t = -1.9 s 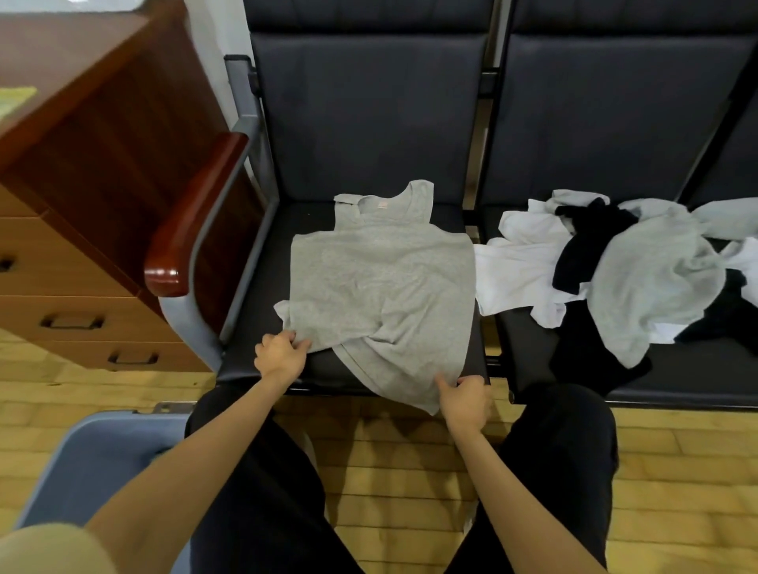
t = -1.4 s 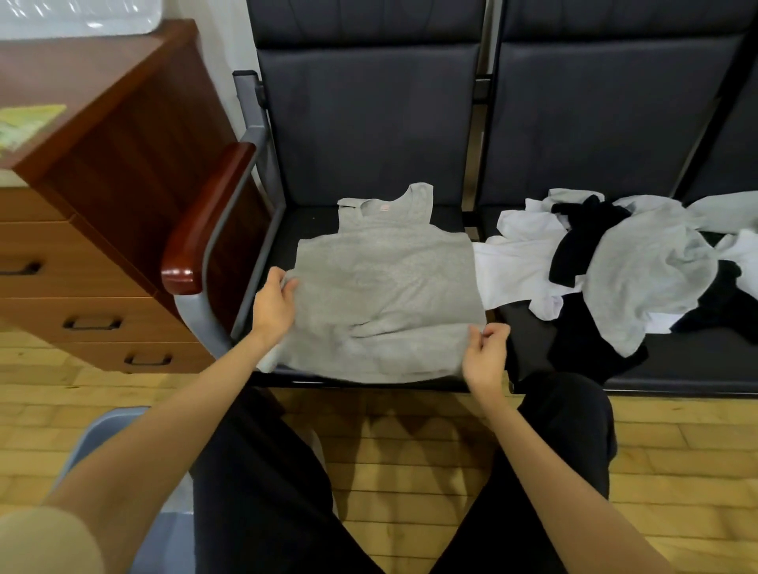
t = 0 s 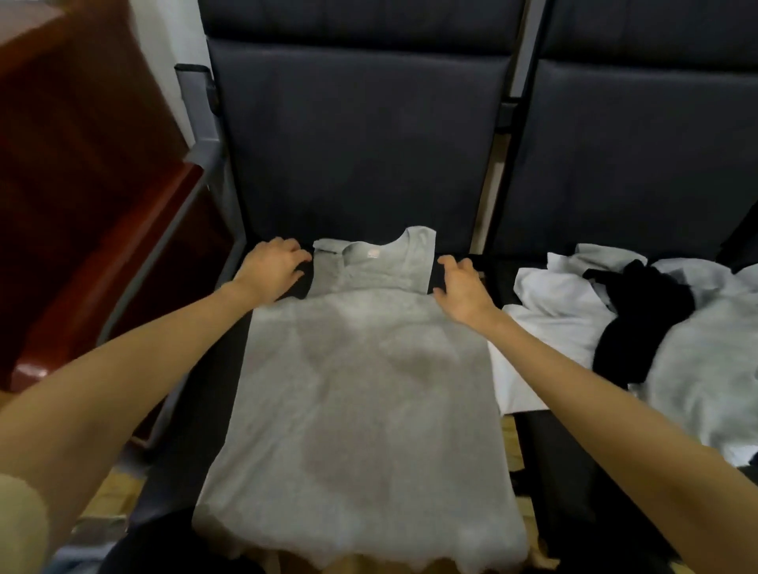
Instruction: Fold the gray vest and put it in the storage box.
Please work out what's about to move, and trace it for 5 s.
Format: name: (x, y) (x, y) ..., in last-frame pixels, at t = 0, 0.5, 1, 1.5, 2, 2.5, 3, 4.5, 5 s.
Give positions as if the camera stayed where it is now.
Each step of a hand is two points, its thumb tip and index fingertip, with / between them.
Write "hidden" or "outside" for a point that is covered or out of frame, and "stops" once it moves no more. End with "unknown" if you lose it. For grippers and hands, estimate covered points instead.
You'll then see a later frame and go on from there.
gray vest: (365, 402) (368, 376) (368, 349) (366, 405) (363, 442) (367, 440) (368, 453) (365, 375) (370, 374)
left hand: (300, 269)/(307, 252) (330, 254)/(334, 241) (312, 166)/(320, 167) (301, 235)/(307, 234) (285, 497)/(286, 491) (245, 562)/(223, 547) (224, 556)/(217, 555) (244, 317)/(251, 309) (327, 346)/(325, 325)
right hand: (438, 290)/(441, 263) (429, 240)/(431, 223) (446, 174)/(442, 169) (458, 245)/(448, 245) (442, 492)/(439, 494) outside/(495, 563) outside (483, 324)/(477, 314) (458, 325)/(459, 300)

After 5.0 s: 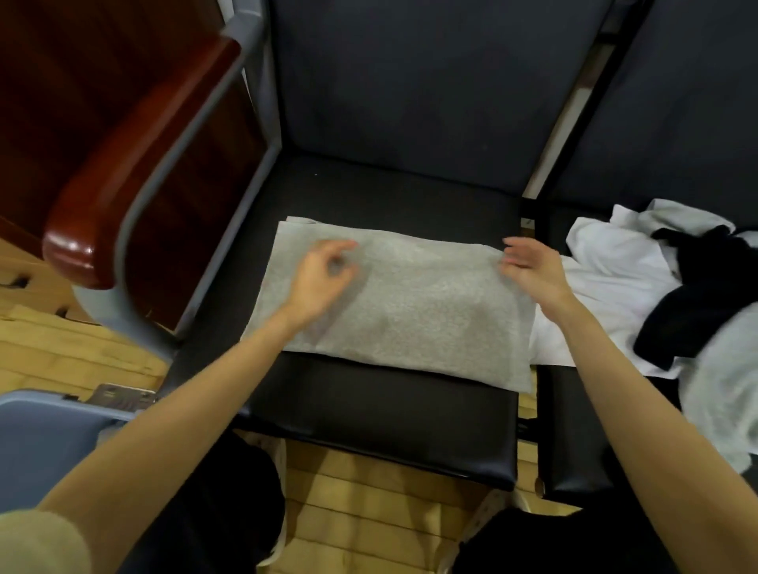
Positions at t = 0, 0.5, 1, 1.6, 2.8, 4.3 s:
gray vest: (397, 303) (393, 298) (397, 299) (340, 294) (358, 309) (324, 338)
left hand: (357, 267)/(357, 245) (507, 395)/(498, 380) (511, 341)/(514, 337) (378, 342)/(379, 347) (417, 373)/(400, 370) (287, 365)/(278, 382)
right hand: (499, 268)/(505, 241) (554, 267)/(559, 269) (535, 271)/(533, 282) (410, 217)/(411, 219) (455, 246)/(465, 249) (343, 285)/(372, 274)

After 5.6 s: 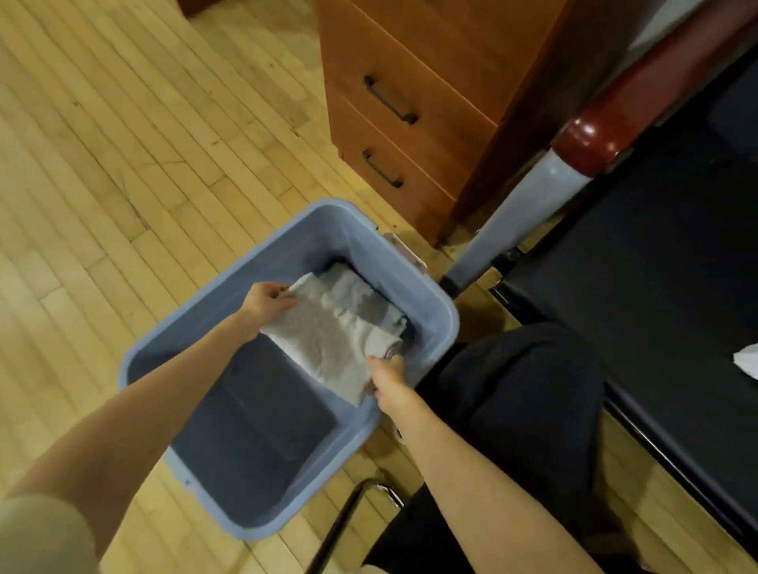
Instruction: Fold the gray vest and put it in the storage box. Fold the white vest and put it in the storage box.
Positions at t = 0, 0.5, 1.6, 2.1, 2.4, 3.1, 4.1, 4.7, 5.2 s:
gray vest: (329, 337) (358, 300) (462, 419) hidden hidden hidden hidden hidden hidden
white vest: (747, 361) (747, 361) (747, 361) (747, 361) outside outside outside outside hidden
left hand: (296, 298)/(294, 301) (332, 260)/(327, 250) (736, 325)/outside (754, 376)/(754, 335) outside outside outside outside unknown
right hand: (372, 359)/(380, 355) (396, 322)/(406, 325) outside outside outside outside outside outside unknown

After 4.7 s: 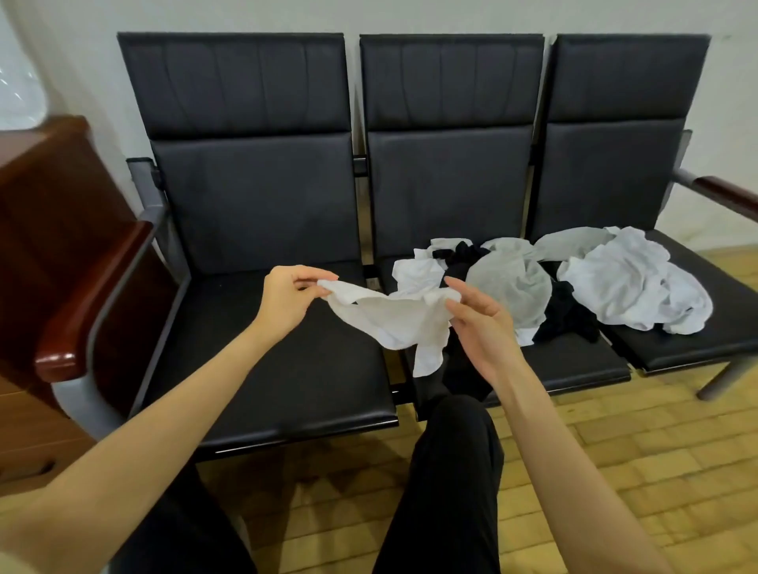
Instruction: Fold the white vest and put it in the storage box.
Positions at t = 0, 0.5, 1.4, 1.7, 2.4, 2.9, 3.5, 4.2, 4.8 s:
white vest: (397, 317) (427, 234) (447, 157) (393, 175) (280, 338) (293, 372) (299, 362) (302, 379) (301, 382)
left hand: (324, 288)/(337, 275) (325, 148)/(328, 151) outside outside (149, 158)/(157, 161) (222, 245)/(227, 244) (232, 228)/(233, 228) (228, 329)/(222, 327) (209, 334)/(182, 327)
right hand: (447, 303)/(444, 282) (499, 150)/(491, 147) unknown

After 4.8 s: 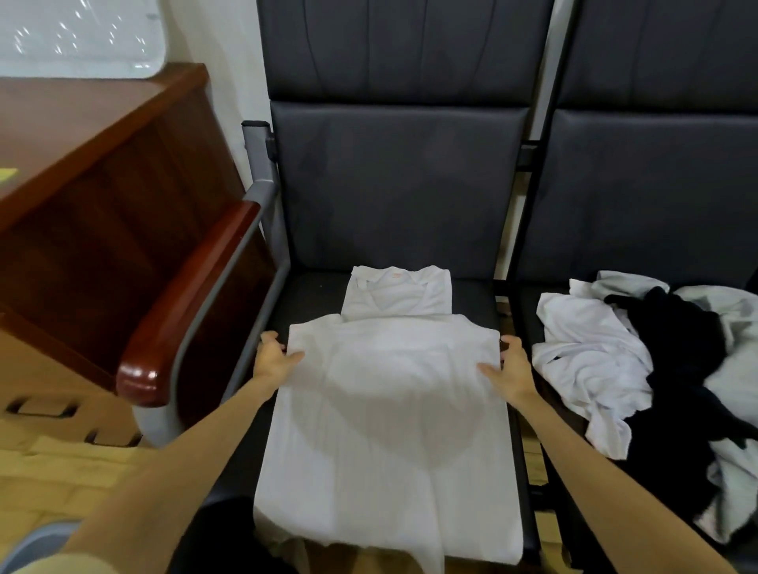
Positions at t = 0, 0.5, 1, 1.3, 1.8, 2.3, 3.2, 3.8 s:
white vest: (391, 414) (388, 403) (388, 404) (386, 398) (389, 407) (389, 407) (397, 377) (396, 420)
left hand: (303, 353)/(275, 336) (278, 468)/(259, 460) (233, 473)/(232, 483) (249, 479)/(231, 454) (352, 374)/(346, 335) (363, 303)/(361, 290) (361, 214)/(362, 219) (341, 277)/(342, 279)
right hand: (478, 370)/(500, 344) (496, 510)/(520, 496) (540, 517)/(550, 524) (515, 500)/(532, 481) (432, 368)/(439, 335) (444, 310)/(448, 302) (444, 220)/(445, 217) (461, 302)/(461, 302)

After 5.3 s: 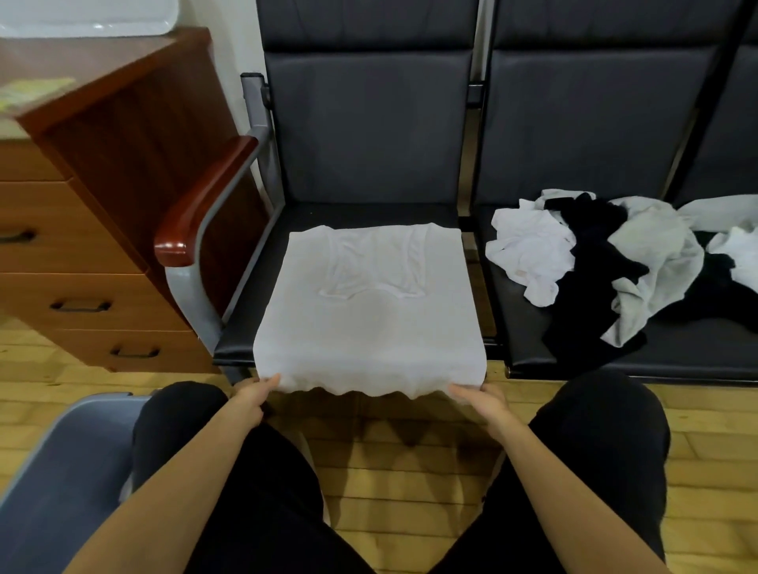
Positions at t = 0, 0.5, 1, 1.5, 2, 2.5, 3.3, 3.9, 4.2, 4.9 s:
white vest: (372, 308) (372, 320) (365, 273) (370, 268) (378, 270) (369, 269) (374, 278) (357, 276) (366, 278) (403, 290)
left hand: (283, 375)/(271, 380) (259, 352)/(253, 354) (244, 253)/(250, 242) (283, 226)/(286, 220) (317, 246)/(311, 227) (457, 301)/(451, 293) (413, 313)/(414, 314) (375, 312)/(374, 304) (416, 344)/(397, 331) (399, 320)/(401, 314)
right hand: (445, 389)/(459, 388) (473, 373)/(478, 366) (484, 255)/(486, 247) (450, 228)/(452, 228) (437, 244)/(443, 219) (440, 239)/(461, 228) (455, 230)/(452, 227) (419, 251)/(426, 236) (426, 267)/(442, 259) (461, 242)/(459, 238)

